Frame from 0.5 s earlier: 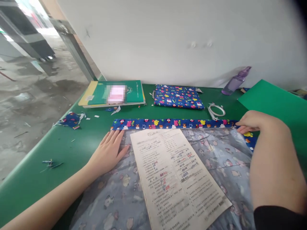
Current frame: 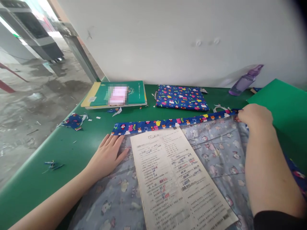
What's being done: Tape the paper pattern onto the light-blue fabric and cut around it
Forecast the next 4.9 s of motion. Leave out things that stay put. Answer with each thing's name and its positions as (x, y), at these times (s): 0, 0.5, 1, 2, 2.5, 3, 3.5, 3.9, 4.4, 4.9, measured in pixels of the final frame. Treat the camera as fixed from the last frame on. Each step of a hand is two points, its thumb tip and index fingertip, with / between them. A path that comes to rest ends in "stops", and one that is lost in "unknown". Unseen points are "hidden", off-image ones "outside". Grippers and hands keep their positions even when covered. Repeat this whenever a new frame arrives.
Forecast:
light-blue patterned fabric: (177, 172) (180, 175) (182, 175) (188, 176) (188, 176) (188, 176) (188, 176) (188, 176) (179, 171) (175, 168)
printed paper booklet: (173, 176) (173, 176) (173, 176) (187, 162) (186, 164) (183, 173) (181, 174) (180, 181) (172, 176) (173, 173)
left hand: (128, 150)/(125, 137) (128, 141)/(126, 130) (131, 132)/(130, 123) (131, 183)/(132, 155) (128, 185)/(130, 157) (119, 204)/(121, 171) unknown

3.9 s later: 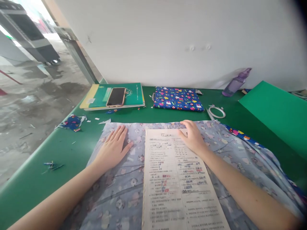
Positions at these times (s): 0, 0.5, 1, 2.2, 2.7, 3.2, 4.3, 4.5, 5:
light-blue patterned fabric: (180, 176) (175, 168) (173, 164) stops
printed paper booklet: (177, 176) (169, 172) (170, 169) (182, 163) (185, 162) (185, 159) stops
small pale fabric scrap: (106, 121) (106, 121) (106, 121) (106, 121) (106, 121) (107, 115) (82, 118) stops
right hand: (179, 129)/(179, 122) (172, 128)/(170, 123) (178, 137)/(182, 122) (185, 130)/(186, 117) (187, 125)/(187, 117) stops

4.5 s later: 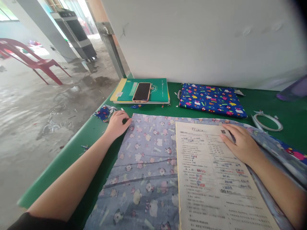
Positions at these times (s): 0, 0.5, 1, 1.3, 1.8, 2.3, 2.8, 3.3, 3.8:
printed paper booklet: (216, 174) (216, 174) (216, 174) (218, 179) (223, 177) (187, 173) (187, 173) (184, 170) (183, 167)
left hand: (132, 119)/(129, 122) (131, 119)/(131, 113) unknown

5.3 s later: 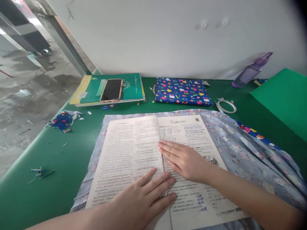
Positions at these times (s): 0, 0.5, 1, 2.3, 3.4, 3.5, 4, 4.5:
printed paper booklet: (162, 163) (161, 162) (162, 165) (162, 165) (163, 171) stops
left hand: outside/(178, 197) (160, 226)/(177, 197) outside/(173, 190) outside/(185, 221) outside/(186, 209) outside/(184, 210) outside/(183, 211) outside/(181, 204)
right hand: (170, 161)/(158, 150) (168, 161)/(156, 149) (172, 181)/(157, 171) (162, 135)/(150, 130) (155, 136)/(156, 114) (157, 131)/(157, 113) (155, 128)/(159, 120) (156, 127)/(160, 119)

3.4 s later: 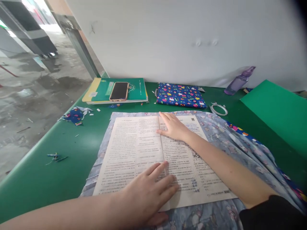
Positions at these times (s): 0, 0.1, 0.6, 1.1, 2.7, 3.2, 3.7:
scissors with yellow and red handles: hidden hidden hidden hidden (226, 127) (222, 116) (217, 99)
left hand: (170, 220)/(182, 187) (169, 219)/(180, 188) (168, 217)/(180, 188) (172, 214)/(178, 185) (173, 212)/(175, 182) (171, 216)/(174, 183) (174, 224)/(176, 184)
right hand: (157, 130)/(158, 112) (158, 126)/(159, 112) (157, 124)/(160, 119) (158, 124)/(161, 118) (222, 134)/(231, 139) unknown

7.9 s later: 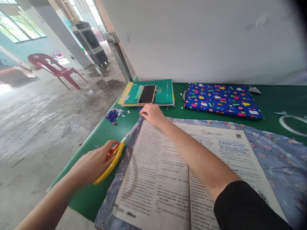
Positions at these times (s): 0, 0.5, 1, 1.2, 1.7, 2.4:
scissors with yellow and red handles: (118, 147) (117, 148) (121, 143) (121, 143) (123, 140) (124, 138)
left hand: (119, 151)/(118, 146) (118, 154)/(117, 148) (123, 149)/(120, 144) (124, 149)/(122, 143) (124, 148)/(123, 142) (125, 145)/(123, 140)

